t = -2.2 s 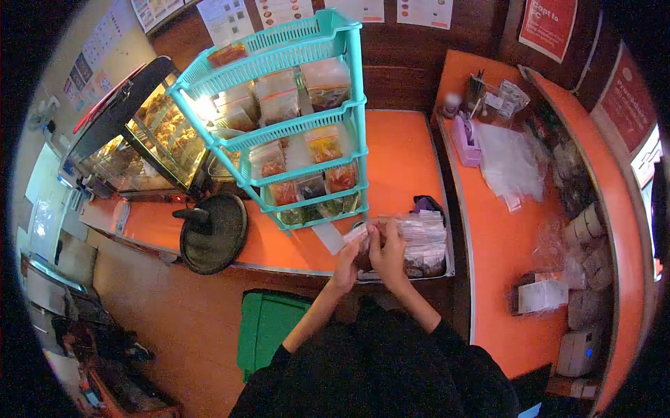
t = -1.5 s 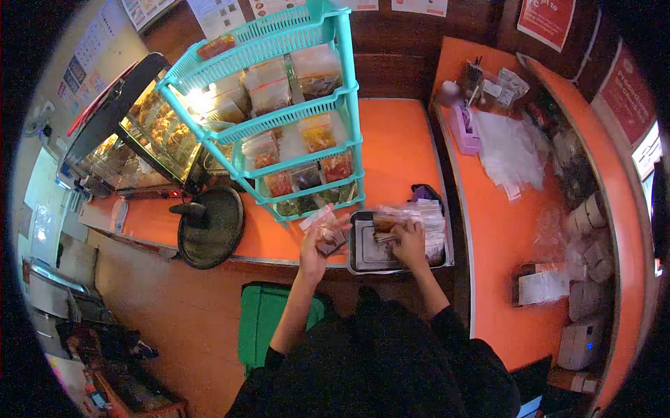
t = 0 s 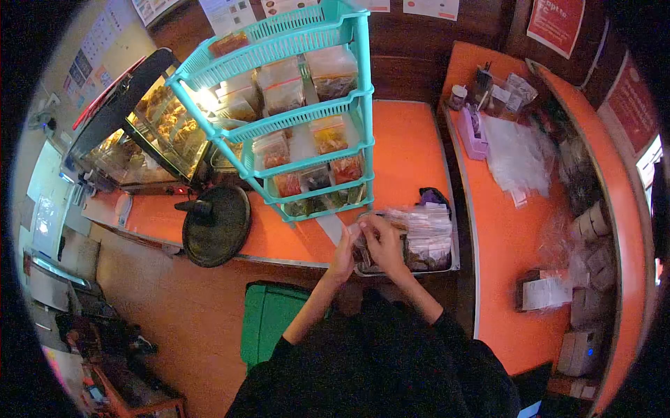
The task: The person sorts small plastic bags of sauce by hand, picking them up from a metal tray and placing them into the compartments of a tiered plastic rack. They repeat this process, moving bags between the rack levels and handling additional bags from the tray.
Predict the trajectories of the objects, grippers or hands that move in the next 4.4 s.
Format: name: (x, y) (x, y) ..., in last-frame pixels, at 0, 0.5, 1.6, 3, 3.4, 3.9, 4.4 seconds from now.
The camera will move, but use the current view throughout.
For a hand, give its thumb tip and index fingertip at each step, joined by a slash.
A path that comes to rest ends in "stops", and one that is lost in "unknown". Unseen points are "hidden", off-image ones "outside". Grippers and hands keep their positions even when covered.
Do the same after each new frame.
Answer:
bunch of brown sauce bags: (359, 241) (359, 239) (341, 240) (323, 236) (329, 238) (330, 245) (338, 259)
left hand: (351, 229)/(364, 223) (347, 231)/(363, 223) (330, 231)/(349, 223) (310, 228)/(325, 213) (308, 231)/(329, 221) (330, 238)/(342, 237) (341, 252)/(350, 242)
right hand: (365, 223)/(364, 220) (383, 224)/(383, 214) (389, 224)/(388, 219) (374, 232)/(372, 230) (327, 223)/(332, 219) (335, 227)/(341, 219) (349, 245)/(347, 242)

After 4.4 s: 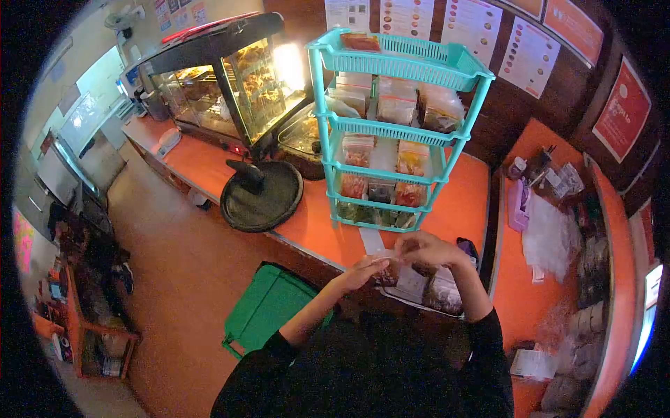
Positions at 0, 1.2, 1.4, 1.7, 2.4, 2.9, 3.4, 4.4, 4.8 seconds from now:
bunch of brown sauce bags: (383, 269) (370, 250) (368, 250) (366, 250) (346, 232) (351, 238) (352, 207) (351, 107) (356, 106)
left hand: (387, 263)/(395, 258) (362, 238)/(378, 239) (361, 240)/(376, 240) (361, 240)/(374, 245) (335, 222)/(355, 213) (340, 225)/(359, 216) (342, 188)/(357, 175) (339, 119)/(326, 118) (344, 119)/(328, 117)
right hand: (401, 259)/(400, 255) (386, 230)/(389, 226) (384, 232)/(389, 225) (385, 236)/(382, 231) (363, 238)/(371, 242) (367, 243)/(373, 242) (365, 192)/(358, 178) (358, 98)/(355, 90) (361, 93)/(358, 82)

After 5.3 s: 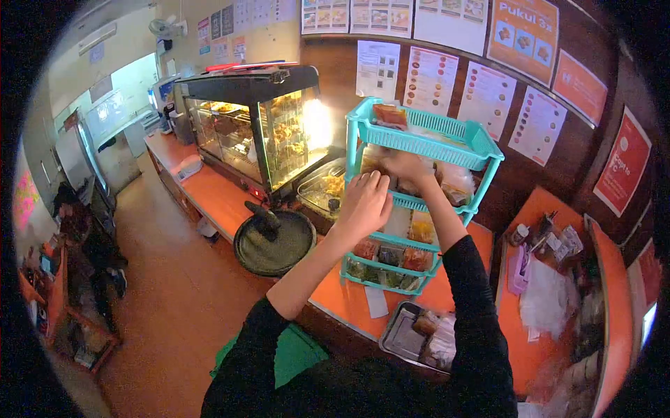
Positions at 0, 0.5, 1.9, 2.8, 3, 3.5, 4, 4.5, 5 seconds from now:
bunch of brown sauce bags: hidden hidden (426, 321) (430, 316) (430, 316) (415, 325) (403, 319) (391, 321) (391, 322)
left hand: (390, 195)/(386, 184) (396, 190)/(377, 185) (406, 236)/(406, 215) (419, 326)/(422, 307) (420, 327)/(424, 310) (414, 334)/(420, 327) (400, 308)/(412, 309) (391, 310)/(401, 309) (390, 312)/(401, 312)
right hand: (378, 151)/(379, 132) (381, 156)/(377, 139) (432, 324)/(438, 320) (439, 319)/(445, 316) (441, 317)/(449, 314) (423, 328)/(425, 323) (435, 320)/(442, 315) stops

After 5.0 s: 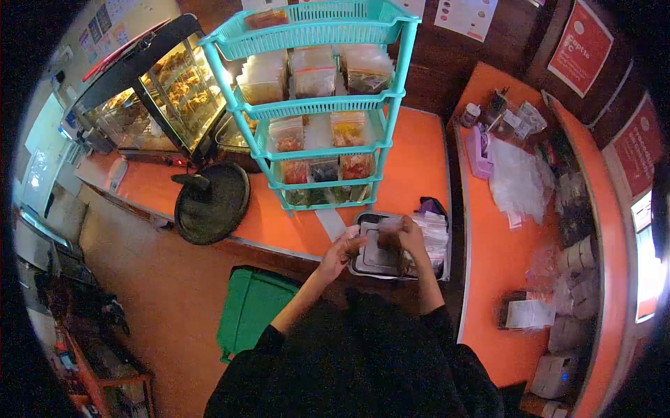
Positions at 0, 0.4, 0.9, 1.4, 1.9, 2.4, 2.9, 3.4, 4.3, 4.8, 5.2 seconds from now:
bunch of brown sauce bags: (351, 243) (356, 243) (356, 248) (340, 233) (327, 227) (328, 226) (355, 229) (354, 229) (323, 217) (287, 218) (270, 168)
left hand: (345, 234)/(358, 229) (350, 231)/(362, 227) (345, 233)/(364, 229) (332, 225)/(347, 218) (312, 219)/(326, 209) (317, 216)/(331, 206) (345, 220)/(362, 213) (342, 220)/(358, 216) (308, 209)/(326, 199) (278, 207)/(296, 196) (251, 153)/(263, 121)
right hand: (399, 228)/(402, 223) (387, 226)/(389, 223) (361, 227)/(364, 225) (387, 224)/(387, 220) (367, 235)/(376, 230) (385, 236)/(384, 236) (363, 213)/(363, 214) (368, 214)/(369, 211) (333, 207)/(332, 205) (287, 193)/(289, 190) (273, 153)/(269, 141)

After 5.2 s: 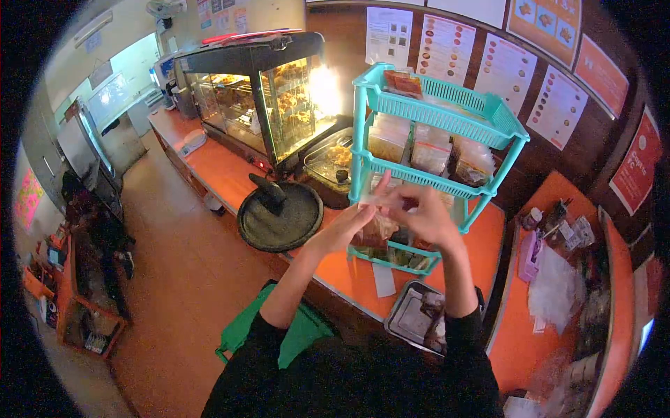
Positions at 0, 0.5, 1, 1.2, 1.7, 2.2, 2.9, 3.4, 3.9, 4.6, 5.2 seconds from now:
bunch of brown sauce bags: (379, 219) (378, 166) (384, 157) (385, 155) (388, 139) (387, 135) (394, 141) (397, 141) (376, 137) (390, 140) (390, 140)
left hand: (375, 203)/(385, 177) (373, 175)/(360, 169) (376, 165)/(361, 159) (375, 163)/(361, 160) (395, 166)/(393, 147) (402, 171)/(388, 165) (416, 170)/(400, 162) (420, 137)/(418, 125) (413, 107)/(406, 103) (449, 208)/(449, 196) (438, 285)/(446, 276)
right hand: (388, 209)/(387, 197) (393, 148)/(397, 142) (390, 144)/(394, 133) (394, 143)/(400, 127) (396, 128)/(400, 112) (399, 130)/(401, 108) (424, 143)/(420, 128) (512, 225)/(502, 215) (530, 271)/(521, 265) (433, 302)/(429, 287) (451, 288)/(452, 281)

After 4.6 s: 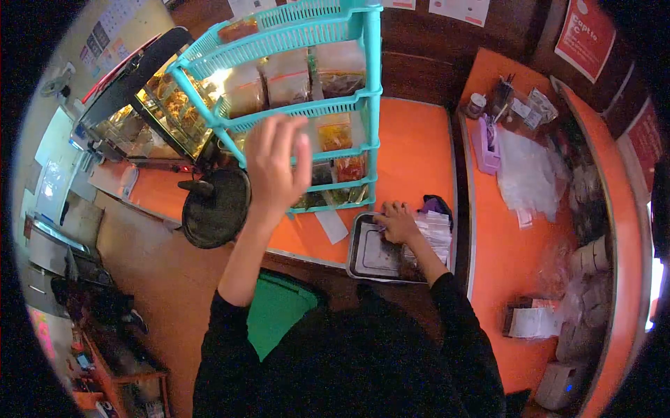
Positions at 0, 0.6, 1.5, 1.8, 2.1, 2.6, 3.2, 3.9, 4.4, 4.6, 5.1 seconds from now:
small bunch of dark red sauce bags: (393, 227) (379, 226) (363, 194) (344, 188) (301, 152) (278, 94) (273, 92) (279, 85) (282, 82) stops
left hand: (305, 135)/(303, 121) (371, 216)/(380, 202) (350, 185)/(368, 177) (337, 183)/(353, 167) (292, 139)/(289, 108) (267, 110)/(253, 101) (267, 113)/(257, 105) (296, 113)/(282, 100) (303, 97)/(292, 107) (305, 95)/(290, 110) (309, 91)/(292, 101)
right hand: (388, 230)/(377, 216) (387, 214)/(384, 206) (371, 170)/(370, 171) (357, 157)/(364, 146) (308, 136)/(300, 126) (286, 77)/(284, 64) (290, 80)/(282, 60) (296, 70)/(294, 61) (287, 64)/(291, 50) (287, 59)/(291, 42) (256, 49)/(258, 29)

